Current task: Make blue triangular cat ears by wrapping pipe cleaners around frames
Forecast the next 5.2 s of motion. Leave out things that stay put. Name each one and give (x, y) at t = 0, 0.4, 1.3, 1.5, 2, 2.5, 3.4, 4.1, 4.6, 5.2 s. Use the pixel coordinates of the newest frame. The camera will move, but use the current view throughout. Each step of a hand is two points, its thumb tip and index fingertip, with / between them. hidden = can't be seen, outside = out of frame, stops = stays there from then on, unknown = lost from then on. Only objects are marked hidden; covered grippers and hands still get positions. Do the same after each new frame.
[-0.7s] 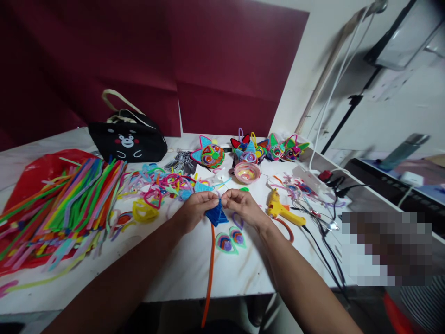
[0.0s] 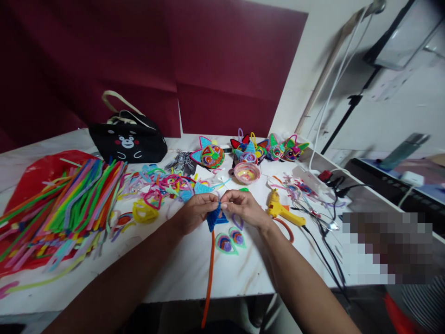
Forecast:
blue pipe-cleaner triangular ear: (213, 215) (212, 216) (215, 207) (217, 205) (220, 203) (221, 203) (216, 200) (219, 198) stops
left hand: (220, 204)/(219, 206) (218, 206)/(219, 208) (219, 197)/(216, 196) (219, 196)/(217, 195) (222, 201)/(218, 200) (221, 203)/(218, 203) (213, 191)/(215, 197) (219, 203)/(217, 207) (219, 205)/(217, 209) (220, 199)/(217, 203)
right hand: (222, 207)/(222, 205) (221, 208)/(222, 207) (220, 201)/(222, 199) (222, 199)/(223, 199) (224, 196)/(225, 198) (224, 196)/(226, 200) (222, 201)/(225, 205) (224, 197)/(223, 199) (225, 200)/(224, 201) (230, 194)/(230, 189)

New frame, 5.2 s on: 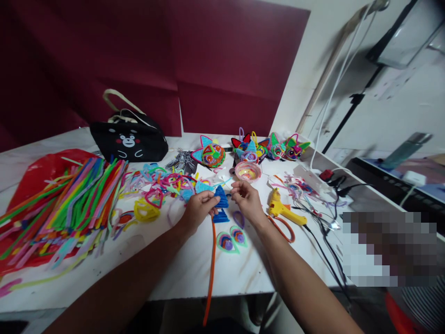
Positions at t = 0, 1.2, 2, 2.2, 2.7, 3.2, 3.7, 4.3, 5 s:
left hand: (221, 198)/(218, 202) (217, 199)/(217, 200) (217, 199)/(217, 203) (218, 201)/(218, 204) (217, 201)/(216, 203) (215, 197)/(214, 200) (216, 197)/(215, 201) (214, 190)/(213, 199) (216, 192)/(214, 200)
right hand: (231, 193)/(231, 188) (225, 202)/(223, 205) (222, 200)/(222, 202) (222, 200)/(222, 202) (225, 203)/(224, 205) (229, 196)/(224, 195) (227, 198)/(228, 200) (220, 199)/(223, 204) (224, 198)/(227, 203)

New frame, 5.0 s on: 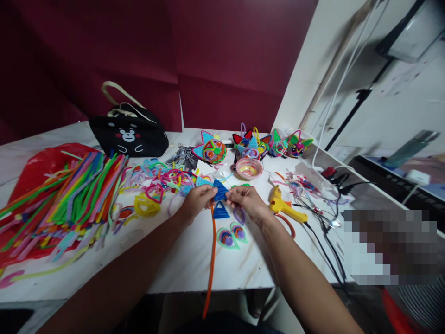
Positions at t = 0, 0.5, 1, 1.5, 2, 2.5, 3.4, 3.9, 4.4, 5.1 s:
blue pipe-cleaner triangular ear: (220, 191) (211, 187) (211, 187) (222, 214) stops
blue pipe-cleaner triangular ear: (220, 212) (219, 211) (231, 197) (244, 180) (240, 182) (238, 182) (228, 191) (229, 190) (230, 196) (226, 187)
left hand: (217, 187)/(214, 196) (209, 188)/(206, 192) (209, 187)/(205, 193) (217, 197)/(217, 200) (230, 190)/(227, 189) (223, 188)/(221, 187) (229, 190)/(227, 196) (228, 192)/(230, 195) (230, 198)/(229, 204) (225, 189)/(226, 192)
right hand: (224, 194)/(228, 199) (221, 212)/(226, 210) unknown

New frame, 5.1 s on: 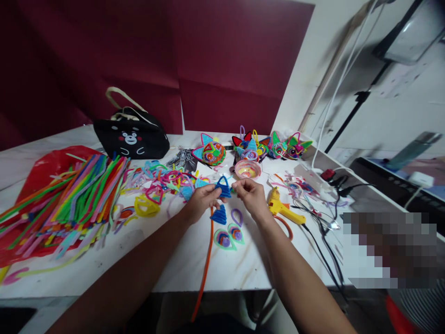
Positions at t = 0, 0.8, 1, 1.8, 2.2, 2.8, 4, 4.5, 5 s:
blue pipe-cleaner triangular ear: (223, 188) (216, 186) (215, 186) (211, 183) (213, 181) (215, 180) (224, 187) (223, 189) (224, 191)
right hand: (232, 185)/(234, 188) (235, 183)/(235, 185) (235, 183)/(234, 185) (235, 180)/(236, 183) (236, 182)/(236, 183) (227, 192)/(225, 194) (230, 186)/(232, 186) (230, 187)/(229, 189) (230, 189)/(228, 190)

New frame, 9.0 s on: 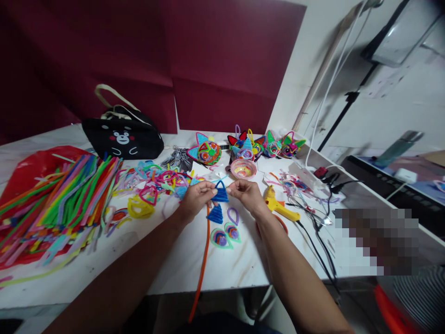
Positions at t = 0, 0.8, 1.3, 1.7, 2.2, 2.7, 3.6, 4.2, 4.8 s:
right hand: (225, 191)/(230, 190) (226, 191)/(223, 193) (222, 192)/(220, 193) (222, 191)/(219, 192) (222, 190)/(220, 191) stops

